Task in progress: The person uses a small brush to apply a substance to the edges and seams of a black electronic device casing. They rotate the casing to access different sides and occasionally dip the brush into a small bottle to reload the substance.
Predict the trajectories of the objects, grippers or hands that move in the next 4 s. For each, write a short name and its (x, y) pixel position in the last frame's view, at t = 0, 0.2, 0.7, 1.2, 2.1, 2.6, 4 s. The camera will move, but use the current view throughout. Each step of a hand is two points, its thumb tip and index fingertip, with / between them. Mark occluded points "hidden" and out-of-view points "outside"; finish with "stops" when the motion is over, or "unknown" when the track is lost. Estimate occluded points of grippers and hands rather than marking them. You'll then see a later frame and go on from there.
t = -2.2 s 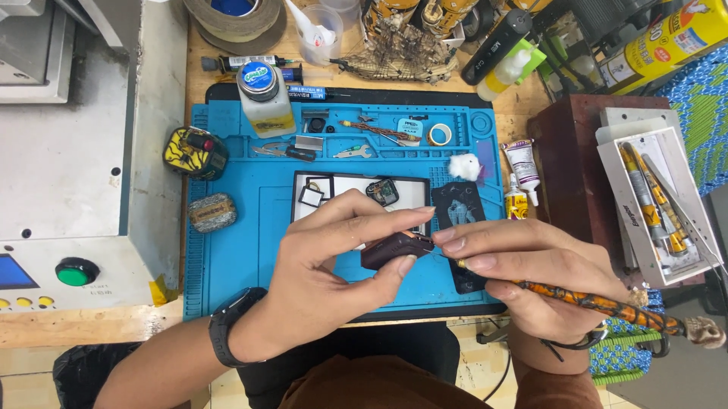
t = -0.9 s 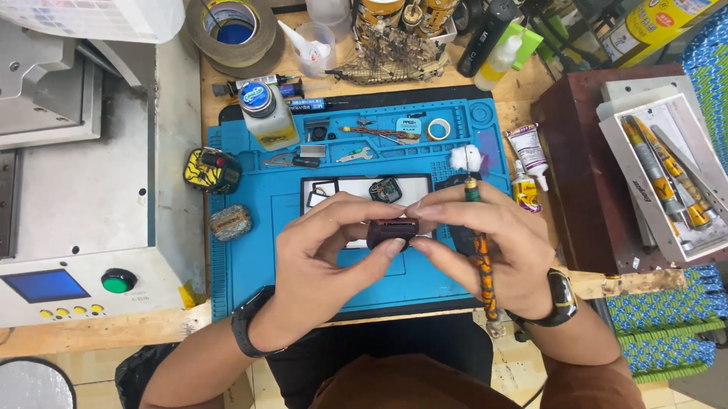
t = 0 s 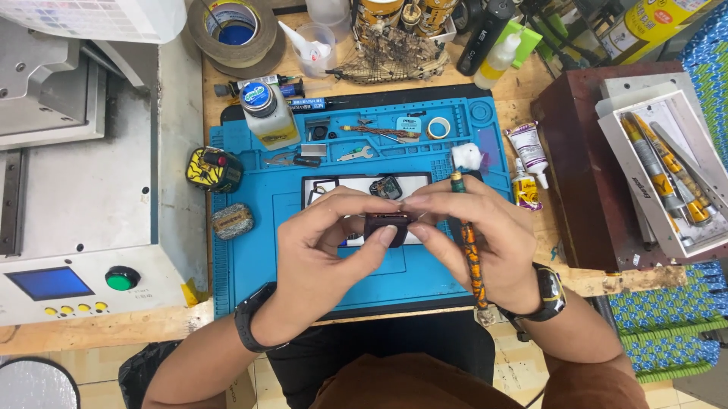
small black device casing: (387, 227) (384, 226) (381, 228) (375, 226) (374, 225) (372, 224) (380, 226)
orange and black patterned brush tool: (470, 244) (499, 250) (535, 250) (529, 254) (527, 259) (453, 244) (450, 245)
right hand: (412, 227)/(417, 200) (474, 216)/(472, 178) (451, 240)/(432, 219) (438, 243)/(421, 230) (436, 243)/(420, 233) (405, 237)/(423, 229) (405, 224)/(421, 220)

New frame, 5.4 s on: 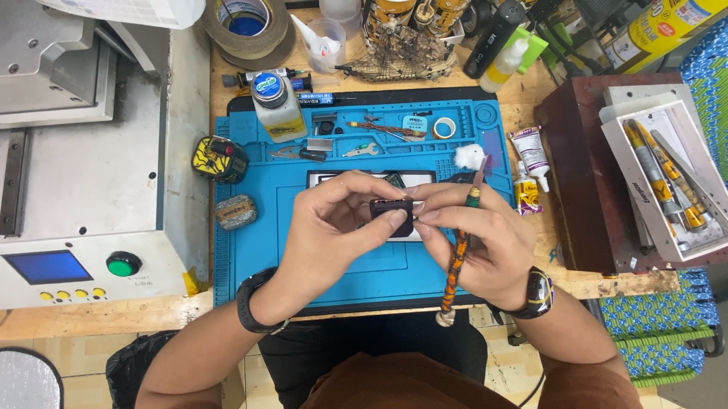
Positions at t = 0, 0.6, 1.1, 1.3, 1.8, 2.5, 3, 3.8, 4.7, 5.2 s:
small black device casing: (391, 216) (392, 215) (390, 215) (390, 215) (390, 216) (384, 187) (386, 191) (383, 196) (390, 190) (392, 192)
orange and black patterned brush tool: (461, 243) (461, 236) (459, 235) (456, 236) (456, 236) (554, 213) (592, 211) (622, 169) (548, 261) (531, 257)
left hand: (402, 217)/(400, 196) (401, 217)/(401, 195) (402, 217)/(401, 193) (400, 216)/(400, 194) (402, 217)/(400, 196) (394, 183)/(393, 166) (396, 183)/(394, 160) (393, 189)/(393, 169) stops
right hand: (419, 228)/(429, 215) (417, 218)/(427, 208) (411, 215)/(428, 208) (412, 213)/(426, 207) (412, 213)/(425, 205) (545, 153)/(545, 100) (560, 146)/(530, 103) (536, 136)/(535, 131) (501, 238)/(507, 233) (492, 236)/(496, 231)

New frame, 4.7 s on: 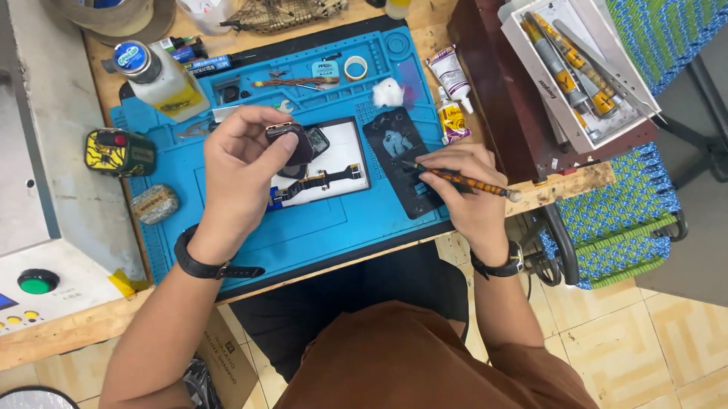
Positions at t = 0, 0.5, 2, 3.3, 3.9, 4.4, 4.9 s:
small black device casing: (289, 143) (290, 145) (247, 178) (245, 173) (247, 162) stops
orange and black patterned brush tool: (464, 181) (448, 180) (375, 151) (345, 153) (332, 170) (328, 175) (327, 176)
left hand: (291, 133)/(285, 114) (293, 138)/(287, 119) (259, 176)/(255, 154) (256, 170)/(248, 149) (255, 161)/(242, 141) (258, 164)/(240, 142) (261, 164)/(238, 147)
right hand: (417, 168)/(421, 162) (409, 168)/(410, 162) (320, 172)/(317, 158) (334, 150)/(299, 114) (280, 163)/(279, 147) stops

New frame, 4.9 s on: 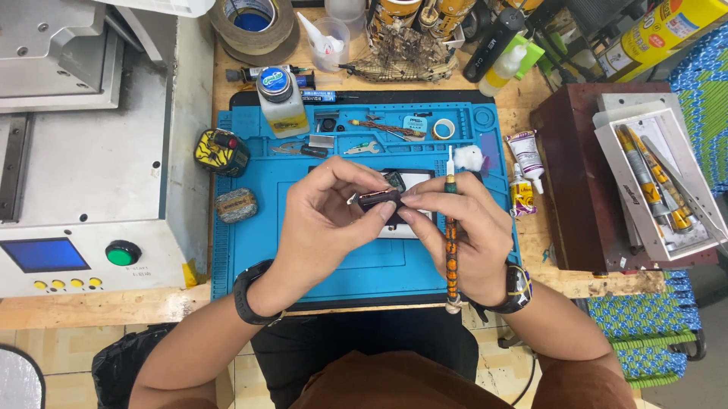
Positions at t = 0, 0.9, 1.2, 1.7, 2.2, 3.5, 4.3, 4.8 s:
orange and black patterned brush tool: (450, 233) (444, 238) (443, 238) (437, 241) (434, 241) (423, 246) (422, 245) (445, 236)
left hand: (392, 207)/(381, 189) (387, 203)/(376, 187) (388, 204)/(376, 186) (384, 201)/(373, 185) (382, 198)/(371, 182) (376, 191)/(366, 178) (377, 194)/(366, 178) (386, 206)/(375, 187)
right hand: (402, 212)/(412, 199) (405, 209)/(405, 198) (405, 207)/(404, 199) (403, 209)/(403, 198) (400, 217)/(399, 211) (399, 221)/(386, 216) (399, 220)/(386, 215) (403, 202)/(410, 206)

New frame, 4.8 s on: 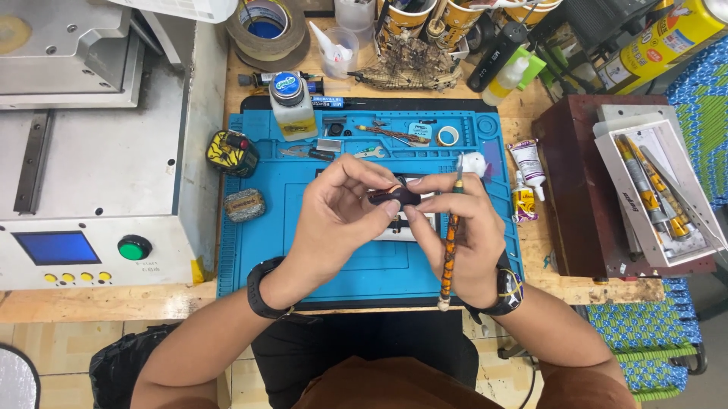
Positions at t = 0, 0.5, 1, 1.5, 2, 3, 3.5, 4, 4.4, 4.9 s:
small black device casing: (394, 198) (391, 198) (386, 196) (401, 183) (391, 193) stops
orange and black patterned brush tool: (452, 235) (437, 237) (423, 236) (459, 216) (443, 229) (432, 238) (429, 240) (427, 241) (428, 241) (511, 241)
left hand: (394, 206)/(384, 187) (393, 207)/(385, 187) (376, 204)/(374, 178) (399, 201)/(398, 147) (391, 188)/(398, 166) (388, 190)/(396, 172) (388, 191)/(396, 173) (388, 191)/(394, 173) (386, 188)/(392, 171) (386, 180)/(390, 159)
right hand: (411, 202)/(419, 205) (404, 203)/(406, 209) (396, 203)/(391, 203) (419, 187)/(425, 174) (408, 198)/(409, 186) (407, 207)/(397, 205) (407, 212)/(392, 210) (408, 215)/(390, 212) (407, 211)/(390, 207) (520, 187)/(467, 151)

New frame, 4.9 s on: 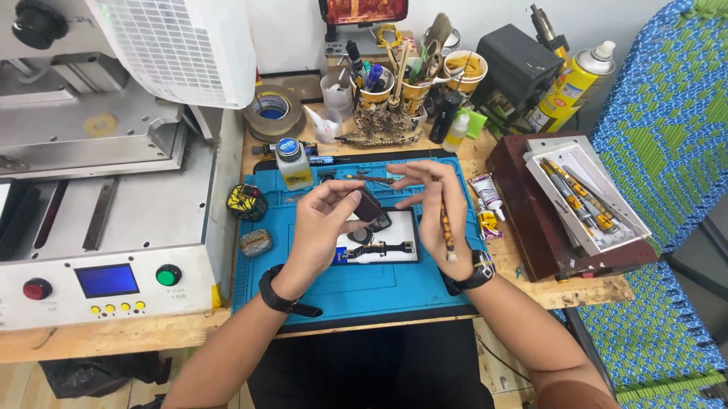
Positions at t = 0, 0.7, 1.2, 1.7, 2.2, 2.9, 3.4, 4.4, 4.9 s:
small black device casing: (365, 206) (356, 208) (358, 203) (355, 203) (354, 204) (357, 198) (353, 192) (358, 196) (357, 198)
orange and black patterned brush tool: (445, 222) (408, 216) (397, 220) (393, 223) (393, 224) (416, 213) (502, 263) (492, 241) (522, 200)
right hand: (438, 179)/(407, 166) (370, 206)/(373, 172) (362, 220)/(363, 179) (363, 220)/(359, 183) (360, 219)/(359, 185) (377, 204)/(381, 160) (478, 232)/(479, 232) (459, 239)/(458, 261) (470, 196)/(466, 186)

